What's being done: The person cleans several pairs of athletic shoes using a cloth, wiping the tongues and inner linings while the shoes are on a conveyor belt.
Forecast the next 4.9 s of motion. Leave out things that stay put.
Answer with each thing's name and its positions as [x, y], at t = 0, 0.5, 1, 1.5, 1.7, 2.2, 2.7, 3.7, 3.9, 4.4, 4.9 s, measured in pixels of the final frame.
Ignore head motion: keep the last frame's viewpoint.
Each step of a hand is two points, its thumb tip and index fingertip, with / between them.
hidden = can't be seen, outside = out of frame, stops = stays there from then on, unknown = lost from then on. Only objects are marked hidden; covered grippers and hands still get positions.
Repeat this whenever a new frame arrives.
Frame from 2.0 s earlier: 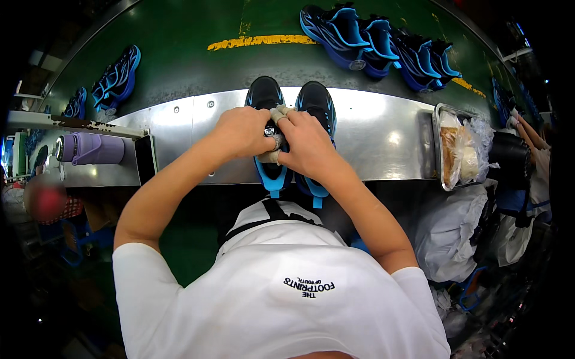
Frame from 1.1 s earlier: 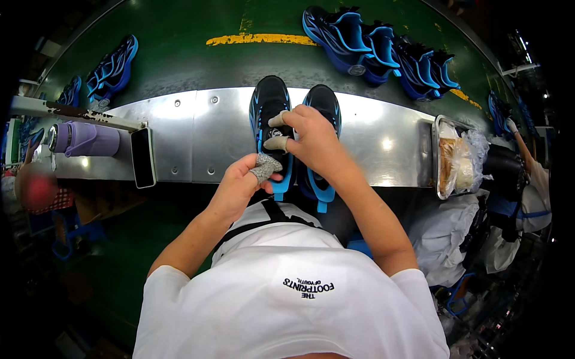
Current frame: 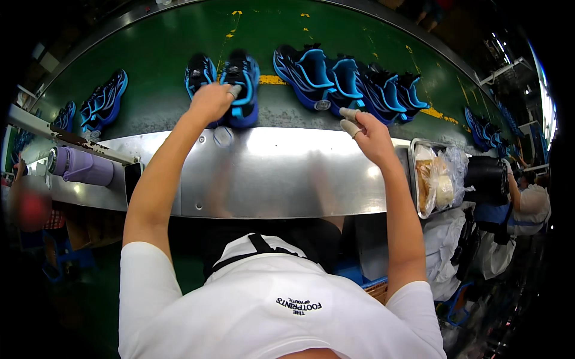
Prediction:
black and blue sneaker: [202, 85] [193, 78] stops
black and blue sneaker: [241, 88] [225, 77] stops
black and blue sneaker: [304, 76] [303, 78] [251, 166] [257, 173] [261, 170] [265, 173] [269, 165] [273, 164] [277, 166] [281, 165] [287, 165]
black and blue sneaker: [343, 84] [342, 85] [294, 170] [305, 179] [304, 176] [310, 179] [312, 180] [324, 184] [326, 184] [334, 186] [334, 185]
left hand: [234, 95]/[231, 93] [233, 147]/[232, 140] [257, 171]/[255, 145] [264, 189]/[275, 179] [269, 190]/[277, 177] [272, 190]/[280, 181] [274, 178]/[284, 167] [278, 172]/[281, 163] [280, 173]/[284, 163] [282, 173]/[284, 160] [287, 177]/[290, 163]
right hand: [342, 125]/[343, 111] [316, 102]/[324, 95] [288, 221]/[286, 201] [312, 187]/[303, 165] [312, 194]/[300, 175] [312, 196]/[302, 182] [305, 192]/[295, 181] [312, 201]/[303, 187] [315, 193]/[311, 178] [318, 198]/[313, 183] [317, 189]/[315, 176]

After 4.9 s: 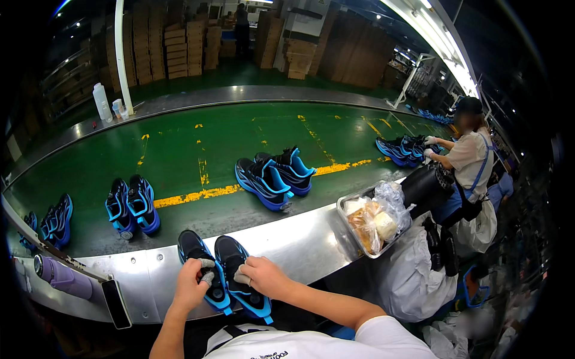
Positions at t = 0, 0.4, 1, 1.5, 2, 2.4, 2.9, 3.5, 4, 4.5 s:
black and blue sneaker: [203, 270] [204, 270] [208, 270] [212, 272] [213, 268] stops
black and blue sneaker: [241, 276] [242, 275] [248, 276] [250, 278] [249, 275] [249, 274] [260, 276] stops
left hand: [210, 280]/[209, 268] [216, 276]/[211, 266] [216, 274]/[213, 265] [218, 274]/[218, 264] [222, 271]/[219, 259] [253, 297]/[241, 278] [228, 279]/[222, 270] [224, 267]/[220, 256] [267, 299]/[270, 299] [270, 292]/[277, 288]
right hand: [239, 284]/[233, 273] [244, 288]/[242, 275] [249, 291]/[237, 275] [252, 289]/[240, 270] [255, 286]/[245, 267] [249, 279]/[236, 264] [262, 276]/[248, 256] [272, 286]/[258, 272] [264, 285]/[254, 265] [268, 283]/[255, 263]

